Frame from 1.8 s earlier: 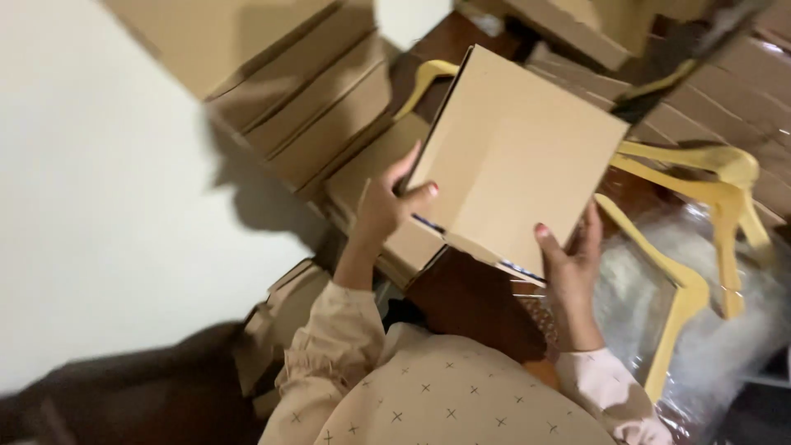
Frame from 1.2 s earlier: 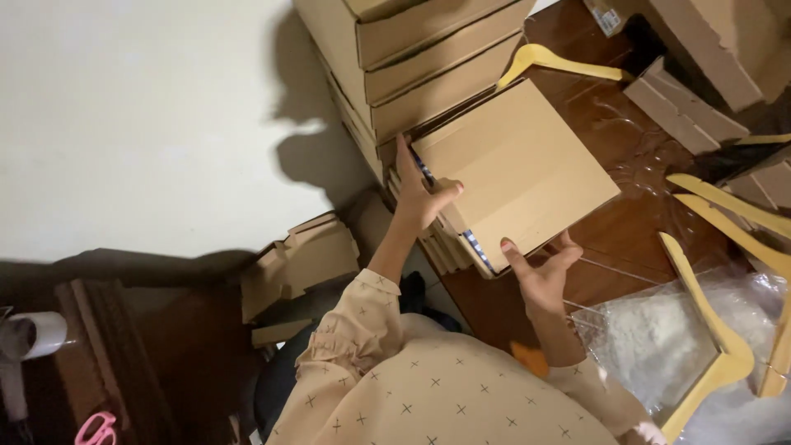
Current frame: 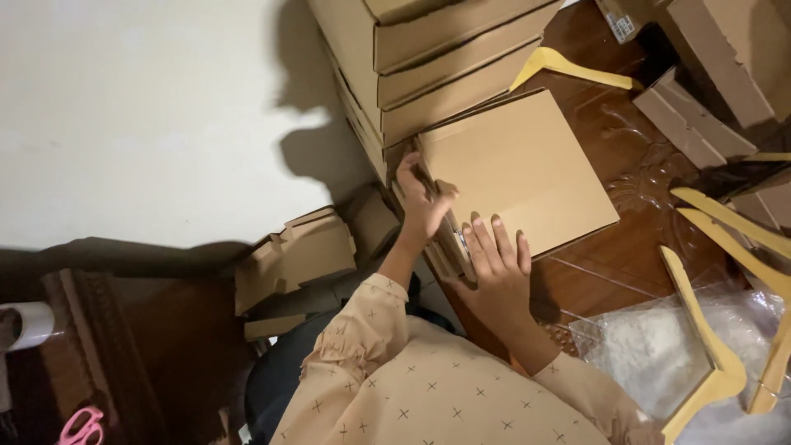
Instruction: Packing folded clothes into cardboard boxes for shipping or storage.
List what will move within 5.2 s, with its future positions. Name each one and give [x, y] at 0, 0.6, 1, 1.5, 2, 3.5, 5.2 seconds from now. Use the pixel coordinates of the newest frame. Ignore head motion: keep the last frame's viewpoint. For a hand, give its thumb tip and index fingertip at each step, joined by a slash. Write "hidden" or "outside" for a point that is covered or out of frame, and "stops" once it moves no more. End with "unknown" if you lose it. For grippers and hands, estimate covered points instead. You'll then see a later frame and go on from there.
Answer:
closed square cardboard box: [517, 177] [511, 169] [456, 185] stops
wooden hanger: [724, 371] [724, 371] [724, 371] [724, 371] [709, 397] [753, 323] [721, 296]
wooden hanger: [545, 59] [545, 59] [545, 59] [545, 59] [545, 59] [545, 59] [533, 42]
left hand: [451, 192]/[422, 157] [450, 196]/[434, 174] [556, 309]/[556, 308] [573, 444]/outside [571, 368]/[590, 379] [568, 341]/[578, 341] unknown
right hand: [446, 275]/[471, 225] [457, 251]/[458, 227] [523, 314]/[530, 289] outside/[639, 441] outside/[670, 442] [715, 402]/[758, 401] [483, 91]/[484, 79]

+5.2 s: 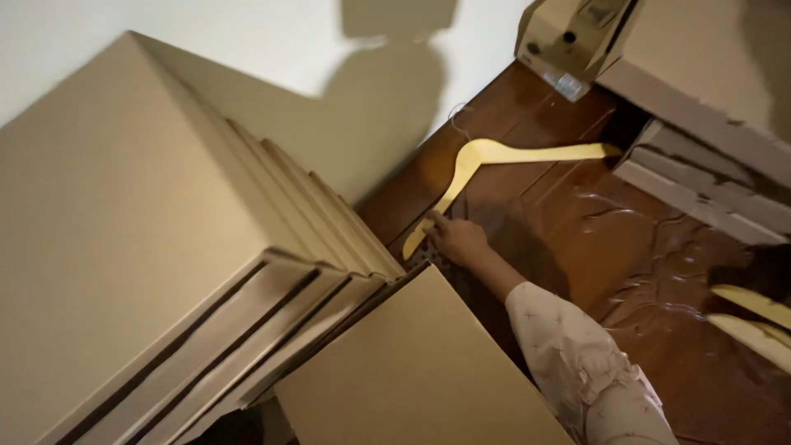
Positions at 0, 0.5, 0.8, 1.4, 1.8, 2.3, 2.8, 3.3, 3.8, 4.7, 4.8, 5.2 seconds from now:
closed square cardboard box: [414, 377] [414, 377] [414, 377] [414, 377] [414, 377] [414, 377] [464, 394] [627, 367] [581, 200] [533, 95] [511, 53] [511, 53]
short stack of cardboard boxes: [408, 389] [408, 389] [408, 389] [408, 389] [408, 389] [408, 389] [449, 413] [588, 383] [562, 223] [524, 107] [502, 73] [502, 73]
wooden hanger: [475, 155] [469, 147] [539, 189] outside outside outside outside stops
right hand: [426, 232]/[426, 214] [447, 226]/[456, 219] [591, 310]/[608, 282] outside outside outside [611, 384]/[575, 357] [632, 313]/[606, 299] [671, 250]/[642, 242] [539, 228]/[568, 194] [548, 231]/[574, 202] [472, 308]/[482, 280]

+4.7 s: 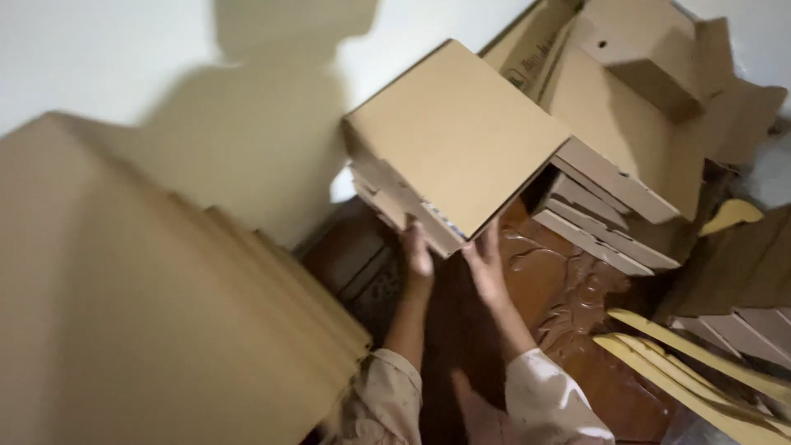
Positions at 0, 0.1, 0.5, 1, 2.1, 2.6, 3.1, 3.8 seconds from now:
closed square cardboard box: [457, 138] [435, 104] [435, 104] [435, 104] [435, 104] [435, 104] [435, 104] hidden
short stack of cardboard boxes: [439, 173] [413, 158] [413, 158] [413, 158] [413, 158] [413, 158] [413, 158] hidden
tall stack of cardboard boxes: [154, 290] [154, 290] [154, 290] [250, 213] [327, 127] [327, 127] [327, 127] hidden
left hand: [417, 224]/[409, 207] [444, 247]/[408, 227] [313, 377]/[324, 378] [256, 312]/[257, 300] [408, 399]/[396, 359] outside outside outside
right hand: [465, 241]/[493, 209] [473, 244]/[498, 216] [400, 312]/[412, 285] [381, 339]/[394, 310] unknown

